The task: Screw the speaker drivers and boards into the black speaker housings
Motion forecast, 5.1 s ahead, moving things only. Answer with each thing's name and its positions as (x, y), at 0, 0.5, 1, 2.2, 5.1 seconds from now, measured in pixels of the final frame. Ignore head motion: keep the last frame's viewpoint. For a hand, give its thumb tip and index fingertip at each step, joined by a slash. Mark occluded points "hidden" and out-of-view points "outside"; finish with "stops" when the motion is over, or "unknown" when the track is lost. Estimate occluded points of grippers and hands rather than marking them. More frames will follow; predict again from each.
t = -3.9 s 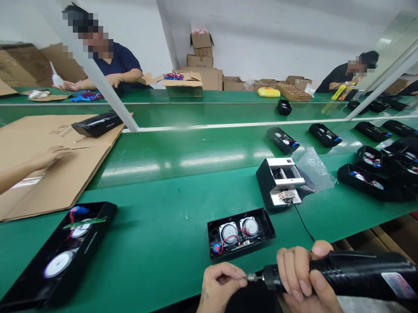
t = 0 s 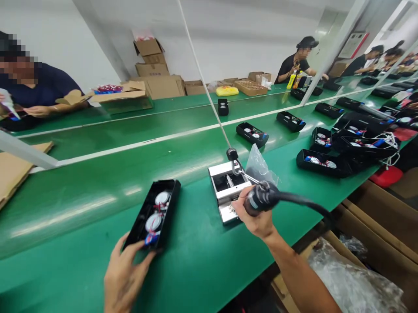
black electric screwdriver: (259, 198) (293, 209) (303, 234) (280, 235) (239, 208)
black speaker housing: (155, 216) (173, 168) stops
left hand: (150, 248)/(147, 243) (180, 188)/(179, 179) (194, 218)/(201, 210) (196, 221)/(203, 212) unknown
right hand: (231, 205)/(244, 199) (261, 203)/(270, 198) (265, 214)/(275, 207) (270, 217)/(279, 211) (204, 312)/(189, 269)

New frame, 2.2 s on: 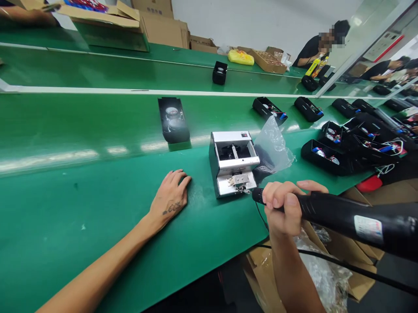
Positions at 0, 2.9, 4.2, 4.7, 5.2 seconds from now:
black electric screwdriver: (333, 215) (244, 181) stops
black speaker housing: hidden (148, 263) (148, 265) (157, 261) (149, 242)
right hand: (288, 195)/(303, 189) (183, 277)/(172, 235) (154, 292)/(123, 304) (157, 294)/(139, 304) (139, 266)/(134, 253)

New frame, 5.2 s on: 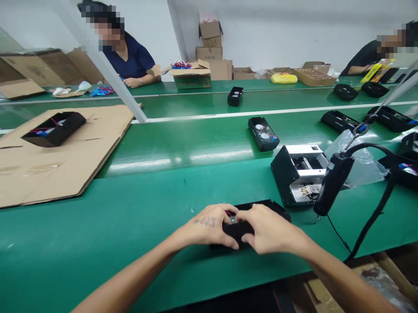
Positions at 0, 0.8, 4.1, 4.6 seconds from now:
black electric screwdriver: (333, 184) (333, 184) (366, 269) (308, 260)
black speaker housing: (248, 224) (244, 224) (252, 232) (254, 231)
left hand: (236, 249)/(226, 241) (238, 246)/(226, 233) (249, 255)/(241, 251) (248, 251)/(245, 248)
right hand: (247, 241)/(239, 231) (243, 239)/(242, 228) (293, 282)/(286, 240) (257, 260)/(266, 243)

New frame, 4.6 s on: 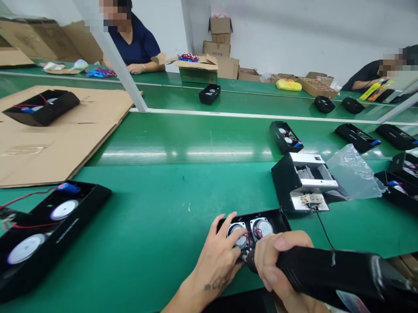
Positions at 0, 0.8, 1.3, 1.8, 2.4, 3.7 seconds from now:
black electric screwdriver: (323, 274) (409, 265) outside (359, 219) (361, 206) outside
left hand: (244, 254)/(242, 252) (246, 260)/(237, 253) (246, 252)/(235, 247) stops
right hand: (265, 268)/(278, 253) (368, 248)/(385, 228) outside (334, 206)/(340, 206) (349, 194)/(345, 190) (366, 211)/(379, 208)

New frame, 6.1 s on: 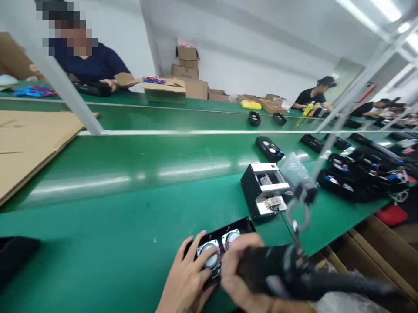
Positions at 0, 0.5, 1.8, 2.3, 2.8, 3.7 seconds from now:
black electric screwdriver: hidden (316, 186) hidden hidden (299, 251) (299, 258)
black speaker housing: (221, 249) (212, 250) (210, 255) stops
left hand: (217, 272)/(214, 271) (227, 275)/(224, 260) (226, 268)/(223, 266) (227, 267)/(222, 267) (228, 272)/(227, 271) (223, 271)/(227, 275)

